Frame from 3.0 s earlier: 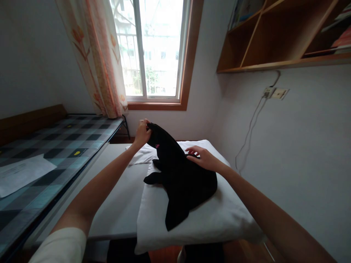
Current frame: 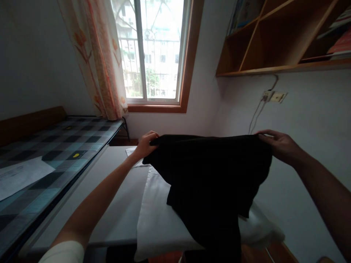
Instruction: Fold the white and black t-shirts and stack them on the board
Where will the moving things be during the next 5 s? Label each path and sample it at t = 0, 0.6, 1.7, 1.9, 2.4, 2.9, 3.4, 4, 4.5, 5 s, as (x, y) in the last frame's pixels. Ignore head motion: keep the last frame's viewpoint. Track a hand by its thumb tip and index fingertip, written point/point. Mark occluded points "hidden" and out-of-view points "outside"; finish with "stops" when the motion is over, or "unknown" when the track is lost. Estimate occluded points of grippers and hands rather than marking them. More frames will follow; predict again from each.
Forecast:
black t-shirt: (207, 183) (196, 196) (195, 181) (196, 144) (203, 140) (193, 202) (190, 196) (184, 175) (183, 178) (183, 178)
left hand: (158, 145)/(159, 144) (150, 166)/(148, 166) (163, 140)/(162, 137) (161, 133)/(159, 123) (152, 135)/(153, 121) (155, 153)/(153, 148) (162, 155)/(158, 158) (153, 128)/(149, 127) (140, 143)/(138, 144) (132, 140)/(128, 140)
right hand: (254, 134)/(255, 134) (230, 193)/(221, 185) (218, 158)/(215, 153) (235, 131)/(237, 125) (258, 130)/(264, 128) (226, 159)/(226, 152) (212, 157)/(212, 157) (210, 131)/(213, 128) (209, 148)/(211, 146) (212, 153)/(214, 150)

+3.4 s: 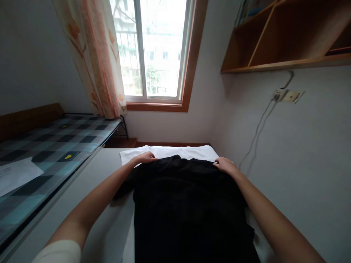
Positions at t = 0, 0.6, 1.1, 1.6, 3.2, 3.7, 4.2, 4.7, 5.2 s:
black t-shirt: (189, 208) (182, 184) (182, 186) (181, 187) (191, 208) (195, 222) (190, 210) (190, 210) (184, 209)
left hand: (159, 160)/(154, 163) (150, 129)/(146, 128) (135, 146)/(134, 147) (127, 142)/(123, 142) (156, 232)/(151, 197) (128, 256)/(125, 209) (124, 215)/(125, 202) (124, 169)/(125, 165) (121, 168)/(123, 167)
right hand: (215, 164)/(214, 163) (214, 134)/(217, 130) (212, 152)/(214, 150) (215, 159)/(217, 155) (240, 205)/(240, 209) (280, 239)/(272, 218) (275, 227)/(275, 222) (219, 203)/(216, 201) (215, 191)/(212, 190)

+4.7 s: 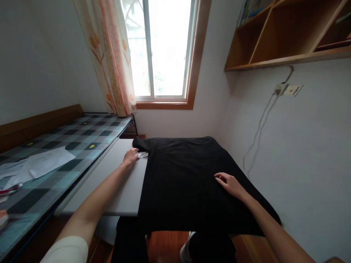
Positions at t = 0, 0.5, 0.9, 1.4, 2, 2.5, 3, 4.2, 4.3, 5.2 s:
black t-shirt: (189, 181) (187, 180) (188, 181) (188, 180) (162, 181) (163, 180) (161, 179) (162, 171) (163, 170) (168, 164)
white t-shirt: (143, 155) (143, 155) (143, 155) (143, 155) (217, 174) (219, 162) (237, 188) (171, 209) (161, 208) (171, 186)
left hand: (138, 153)/(139, 151) (137, 152)/(138, 152) (152, 153)/(151, 147) (165, 153)/(163, 147) (142, 156)/(142, 149) (146, 161)/(141, 154) (154, 151)/(155, 145) (139, 155)/(139, 148) (140, 151)/(140, 145) (141, 150)/(138, 145)
right hand: (216, 178)/(214, 178) (213, 170)/(212, 170) (208, 162)/(208, 157) (203, 165)/(204, 157) (178, 170)/(182, 161) (184, 156)/(184, 149) (191, 170)/(195, 162) (187, 173)/(190, 164) (185, 175)/(190, 166) (186, 154)/(189, 148)

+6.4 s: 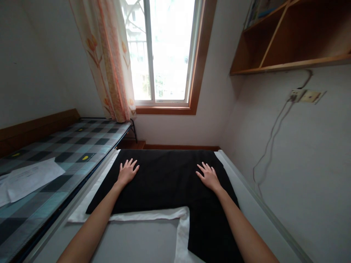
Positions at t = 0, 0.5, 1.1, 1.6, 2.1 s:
black t-shirt: (171, 183) (171, 181) (176, 173) stops
white t-shirt: (178, 215) (179, 215) (176, 198) stops
left hand: (138, 166)/(137, 161) (127, 188)/(126, 177) (132, 171)/(131, 164) stops
right hand: (197, 172)/(198, 165) (205, 186)/(207, 175) (199, 173)/(202, 165) unknown

